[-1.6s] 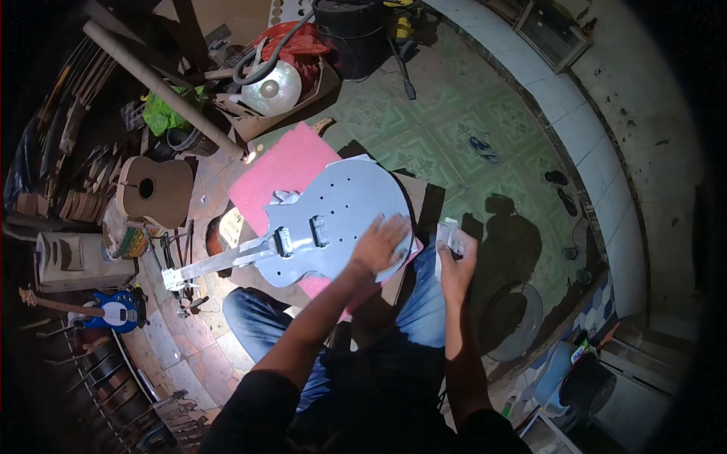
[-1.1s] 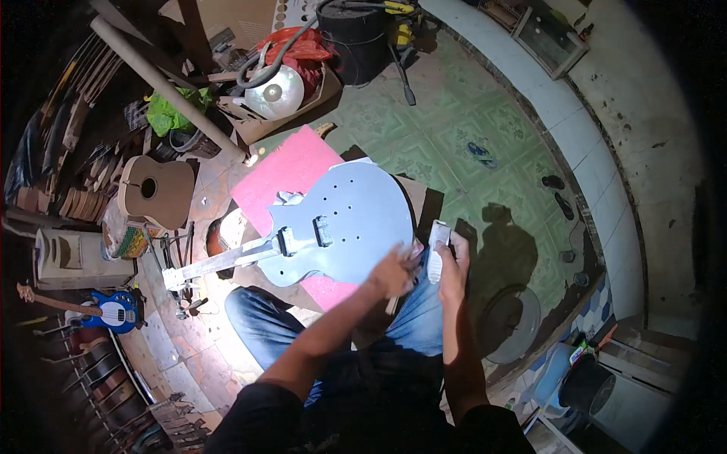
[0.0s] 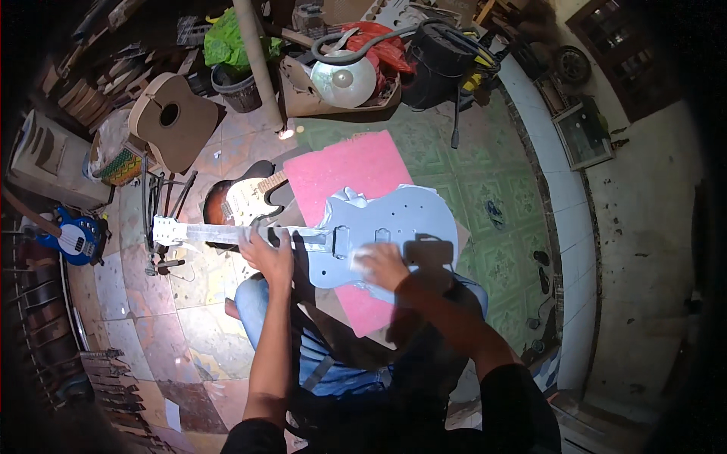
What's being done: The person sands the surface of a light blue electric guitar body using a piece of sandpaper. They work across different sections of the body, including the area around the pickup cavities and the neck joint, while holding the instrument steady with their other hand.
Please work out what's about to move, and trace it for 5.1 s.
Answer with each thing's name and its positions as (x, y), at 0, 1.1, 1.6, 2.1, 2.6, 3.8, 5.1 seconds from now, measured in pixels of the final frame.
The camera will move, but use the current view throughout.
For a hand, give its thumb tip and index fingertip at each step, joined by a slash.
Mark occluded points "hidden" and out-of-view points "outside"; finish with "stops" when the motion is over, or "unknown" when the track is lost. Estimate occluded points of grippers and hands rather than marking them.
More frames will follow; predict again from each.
light blue electric guitar: (366, 239) (361, 246) (366, 245) (368, 246) (361, 246) (357, 243) (352, 300)
folded white sandpaper: (361, 260) (386, 231) (424, 213) (414, 221) (381, 227) (448, 230) (404, 229)
left hand: (284, 234)/(251, 223) (256, 230)/(251, 230) (266, 229)/(237, 232) (314, 232)/(293, 220) (317, 252)/(286, 230) (281, 273)/(278, 229) (285, 361)/(264, 345)
right hand: (365, 276)/(360, 257) (392, 238)/(398, 220) (411, 229)/(418, 212) (406, 237)/(414, 219) (378, 245)/(380, 223) (450, 220)/(450, 223) (399, 236)/(411, 224)

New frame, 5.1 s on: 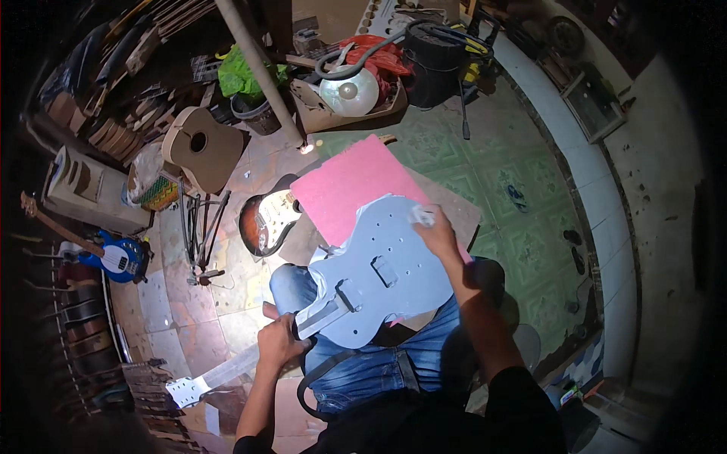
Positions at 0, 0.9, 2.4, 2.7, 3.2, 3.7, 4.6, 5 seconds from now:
folded white sandpaper: (421, 216) (375, 240) (341, 272) (346, 271) (361, 246) (348, 253) (341, 251) (364, 248)
left hand: (312, 342)/(293, 327) (327, 335)/(307, 320) stops
right hand: (417, 223)/(428, 211) (372, 256)/(373, 233) (354, 287)/(338, 277) (358, 285)/(341, 272) (371, 259)/(360, 243) (358, 267)/(347, 249) (348, 267)/(340, 248) (369, 263)/(364, 244)

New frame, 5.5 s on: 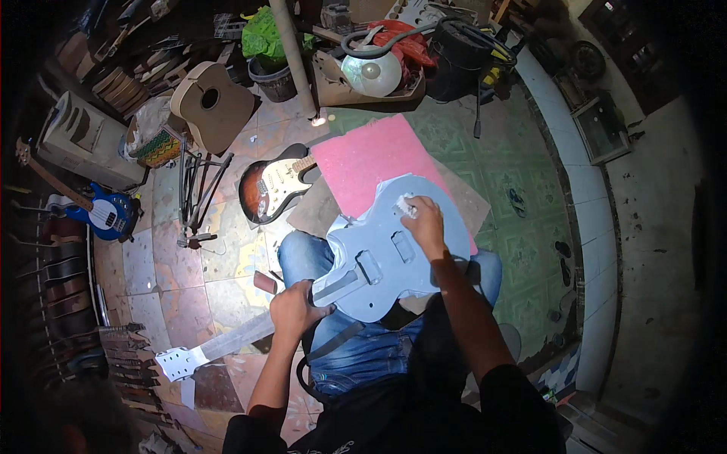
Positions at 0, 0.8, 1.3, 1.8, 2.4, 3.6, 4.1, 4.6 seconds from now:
folded white sandpaper: (407, 205) (412, 187) (411, 183) (428, 180) (388, 202) (374, 223) (373, 230) (394, 215)
right hand: (404, 219)/(408, 201) (402, 203)/(405, 183) (405, 196)/(410, 177) (423, 189)/(430, 176) (384, 217)/(387, 195) (373, 239)/(373, 215) (372, 246)/(371, 222) (392, 233)/(395, 211)

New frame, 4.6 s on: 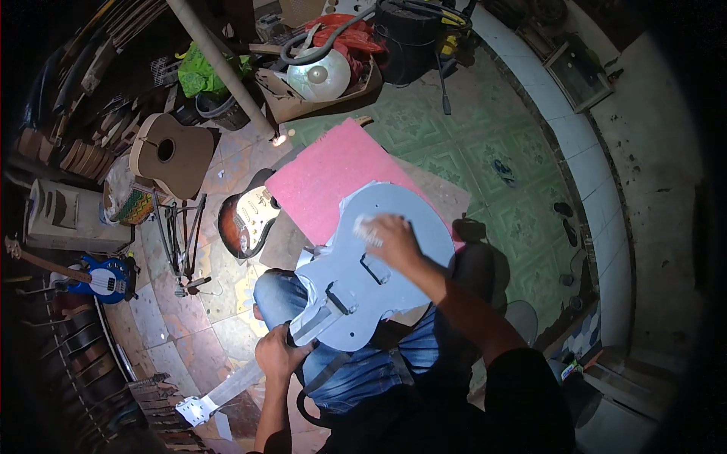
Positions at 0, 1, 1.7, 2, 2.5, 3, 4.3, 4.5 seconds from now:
folded white sandpaper: (367, 229) (402, 209) (388, 245) (392, 255) (397, 274) (368, 294) (353, 244) (397, 189)
right hand: (369, 249)/(366, 226) (395, 224)/(402, 203) (391, 261)/(391, 239) (395, 273)/(395, 252) (398, 287)/(396, 266) (376, 311)/(367, 293) (359, 262)/(351, 238) (391, 202)/(396, 181)

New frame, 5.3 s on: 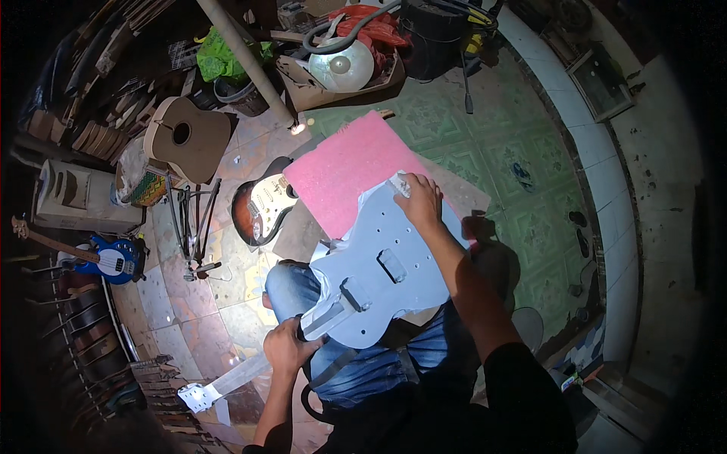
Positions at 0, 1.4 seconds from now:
folded white sandpaper: (401, 185) (395, 238)
right hand: (394, 199)/(399, 176) (394, 254)/(398, 230)

